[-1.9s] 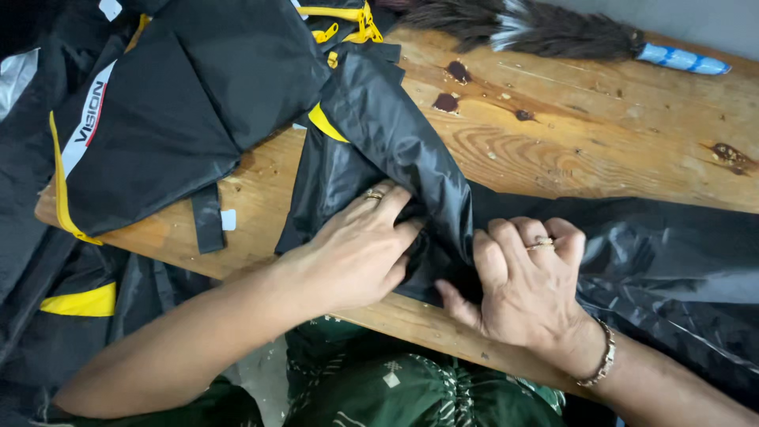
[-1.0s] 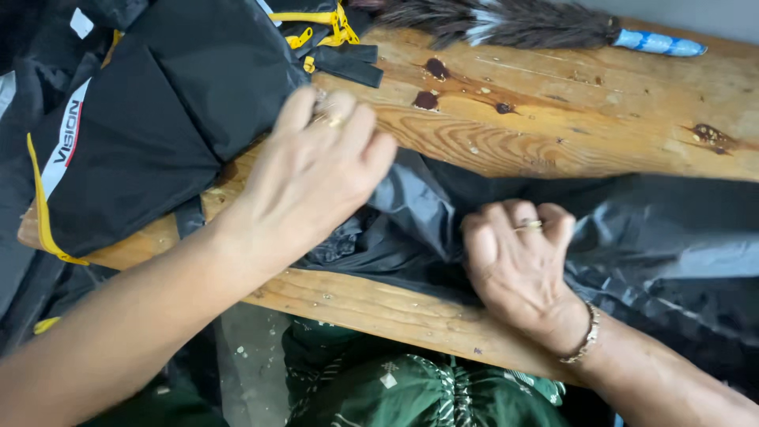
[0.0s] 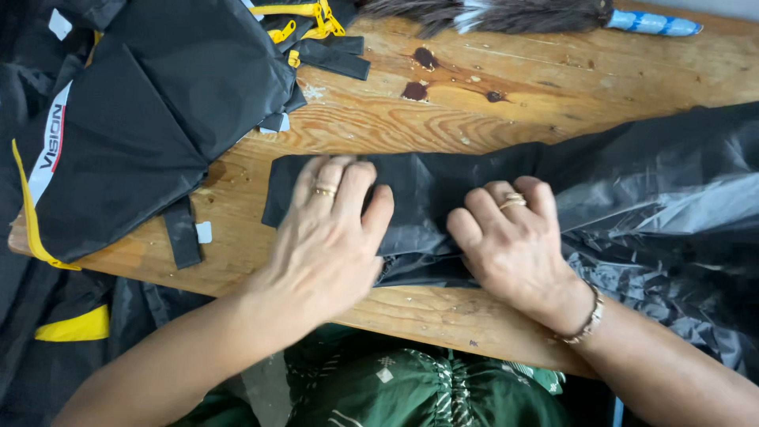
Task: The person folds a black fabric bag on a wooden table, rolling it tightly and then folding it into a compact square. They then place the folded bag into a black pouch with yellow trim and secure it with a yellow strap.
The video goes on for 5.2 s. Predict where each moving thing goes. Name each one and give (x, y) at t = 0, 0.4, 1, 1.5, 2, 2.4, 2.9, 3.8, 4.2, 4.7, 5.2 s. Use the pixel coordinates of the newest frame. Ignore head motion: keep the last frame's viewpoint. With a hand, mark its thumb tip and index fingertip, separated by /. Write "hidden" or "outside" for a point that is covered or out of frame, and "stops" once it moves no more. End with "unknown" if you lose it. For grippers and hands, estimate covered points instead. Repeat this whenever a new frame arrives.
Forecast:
black fabric bag: (557, 196) (554, 201) (544, 208) (561, 211) (564, 188) (560, 181) (574, 185) (568, 198) (578, 203) (573, 207) (583, 187)
left hand: (368, 241)/(382, 190) (376, 248)/(388, 204) (369, 223)/(368, 226) (475, 299)/(456, 222) (550, 103)/(484, 144) (573, 118)/(552, 106) (551, 184)/(580, 127) (571, 157)/(582, 114) (584, 159)/(587, 121) (580, 171)/(587, 134) (576, 197)/(598, 119)
right hand: (468, 209)/(467, 230) (446, 259)/(463, 240) (468, 262)/(465, 268) (464, 253)/(462, 244) (491, 239)/(472, 222) (495, 332)/(508, 247) (615, 252)/(623, 243) (743, 292)/outside (542, 295)/(548, 257) (696, 254)/(673, 282) (569, 237)/(588, 228)

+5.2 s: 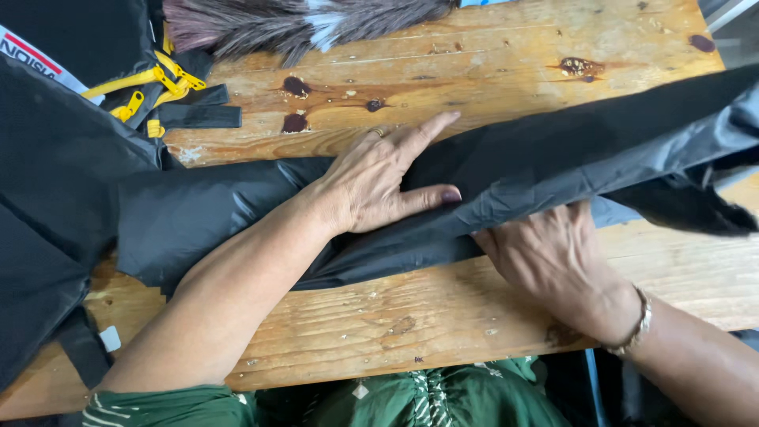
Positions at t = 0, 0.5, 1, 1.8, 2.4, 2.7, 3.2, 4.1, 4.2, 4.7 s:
black fabric bag: (468, 178) (463, 179) (462, 183) (457, 172) (455, 175) (445, 168) (447, 168) (448, 153) (459, 153) (454, 156)
left hand: (456, 194)/(457, 110) (463, 238)/(464, 127) (465, 236)/(464, 127) (457, 196)/(428, 108) (443, 202)/(428, 118) (444, 208)/(423, 120) (448, 187)/(430, 111) (425, 153)/(451, 112) (426, 160)/(460, 112) (437, 175)/(470, 133)
right hand: (474, 227)/(492, 211) (516, 176)/(521, 176) (571, 226)/(563, 237) (541, 167)/(557, 117) (411, 236)/(413, 208) (473, 201)/(470, 176) (493, 249)/(484, 225) (431, 195)/(467, 195) (434, 192)/(464, 185) (492, 183)/(485, 149)

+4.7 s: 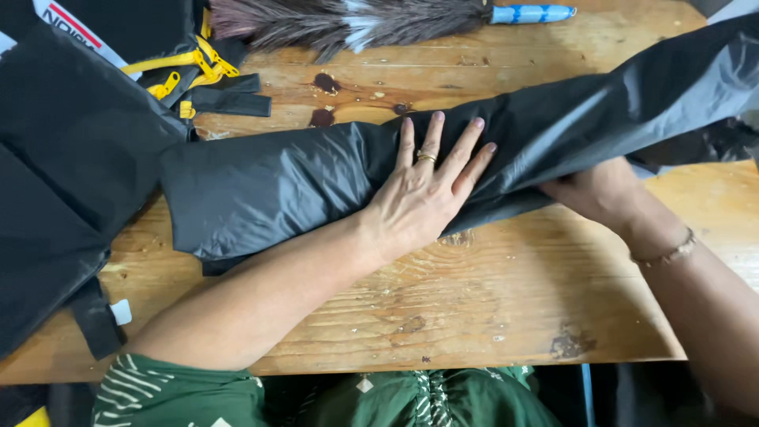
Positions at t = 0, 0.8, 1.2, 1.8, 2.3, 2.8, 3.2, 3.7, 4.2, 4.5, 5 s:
black fabric bag: (474, 166) (433, 197) (439, 203) (450, 206) (457, 206) (440, 233) (448, 212) (447, 211) (451, 216) (449, 210) (442, 197)
left hand: (456, 183)/(493, 145) (461, 272)/(412, 158) (370, 240)/(334, 138) (375, 272)/(344, 169) (310, 269)/(279, 171) (418, 260)/(370, 155) (424, 264)/(385, 179) (426, 290)/(410, 192) (421, 284)/(416, 204) (414, 265)/(372, 244) (551, 221)/(580, 153)
right hand: (509, 196)/(505, 162) (434, 221)/(447, 153) (427, 227)/(450, 151) (468, 191)/(474, 133) (455, 192)/(471, 126) (433, 228)/(448, 157) (499, 160)/(506, 111) (546, 112)/(560, 83) (500, 164)/(510, 128) (547, 148)/(537, 132) (614, 120)/(633, 91)

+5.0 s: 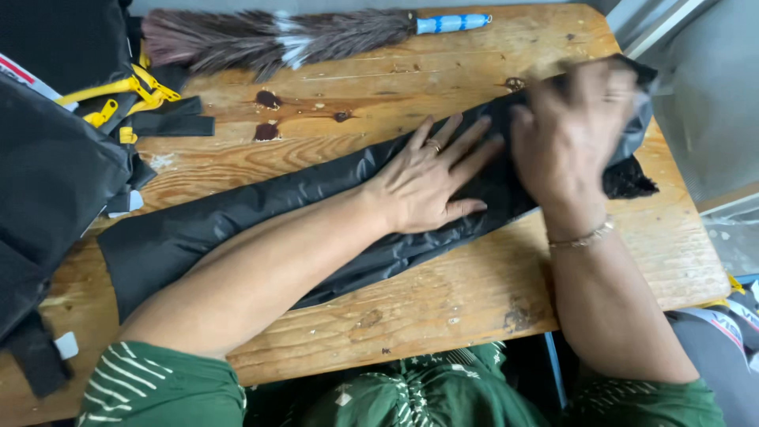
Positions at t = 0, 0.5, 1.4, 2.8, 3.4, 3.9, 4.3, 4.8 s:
black fabric bag: (385, 196) (384, 191) (398, 179) (392, 180) (380, 187) (347, 204) (320, 193) (307, 236)
left hand: (486, 207)/(500, 141) (481, 208)/(501, 154) (472, 231)/(506, 152) (504, 204)/(512, 157) (490, 180)/(480, 123) (490, 237)/(492, 217) (445, 190)/(403, 145) (395, 152)/(348, 170)
right hand: (522, 108)/(531, 81) (584, 107)/(703, 52) (702, 35)/(675, 35) (552, 137)/(576, 86) (587, 79)/(605, 62) (431, 192)/(392, 132) (403, 209)/(372, 189) (361, 266)/(366, 199)

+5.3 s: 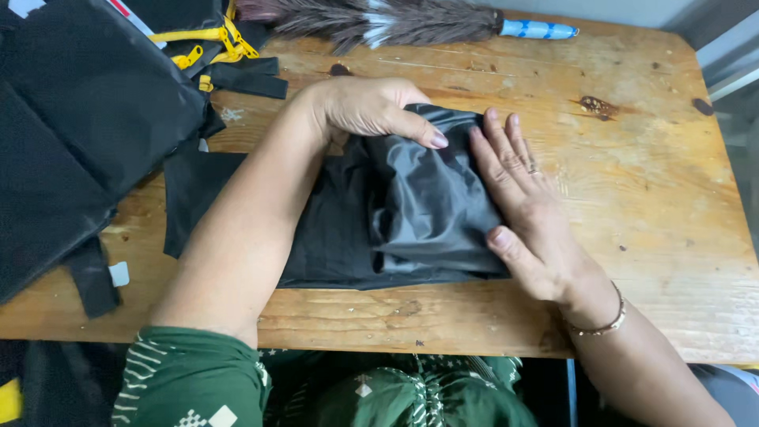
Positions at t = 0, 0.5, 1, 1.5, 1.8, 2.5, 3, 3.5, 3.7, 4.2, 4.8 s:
black fabric bag: (362, 213) (332, 219) (318, 221) (374, 208) (439, 204) (439, 262) (437, 287) (441, 283) (443, 284) (497, 245) (454, 233)
left hand: (442, 144)/(428, 147) (405, 172)/(323, 155) (334, 177)/(332, 134) (367, 147)/(377, 130) (397, 151)/(394, 116) (417, 205)/(404, 250) (431, 289)/(366, 210) (379, 364)/(422, 291) (392, 332)/(426, 297) (436, 280)/(402, 235) (426, 233)/(392, 239)
right hand: (495, 235)/(473, 136) (385, 249)/(398, 171) (412, 243)/(437, 154) (418, 238)/(383, 223) (489, 178)/(480, 174) (480, 295)/(465, 273) (494, 334)/(456, 306) (498, 344)/(461, 309) (510, 400)/(460, 310) (569, 345)/(548, 261) (489, 174)/(480, 179)

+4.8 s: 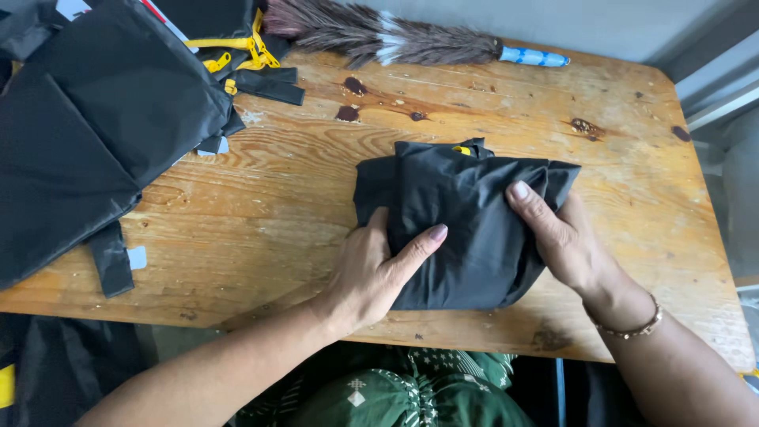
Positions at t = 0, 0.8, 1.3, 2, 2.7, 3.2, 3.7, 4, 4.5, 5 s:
black fabric bag: (465, 228) (432, 212) (413, 211) (451, 205) (468, 229) (469, 237) (471, 208) (430, 104) (424, 129) (440, 141)
left hand: (443, 223)/(406, 232) (389, 161)/(371, 190) (406, 152)/(375, 130) (436, 191)/(403, 169) (460, 262)/(446, 210) (462, 300)/(412, 259) (455, 250)/(436, 203) (427, 145)/(452, 120) (416, 249)/(406, 214) (450, 242)/(450, 98)
right hand: (500, 174)/(489, 182) (446, 163)/(443, 139) (432, 158)/(434, 147) (494, 192)/(531, 126) (490, 249)/(494, 148) (507, 287)/(491, 253) (508, 243)/(508, 209) (475, 157)/(469, 100) (459, 201)/(437, 185) (497, 151)/(501, 68)

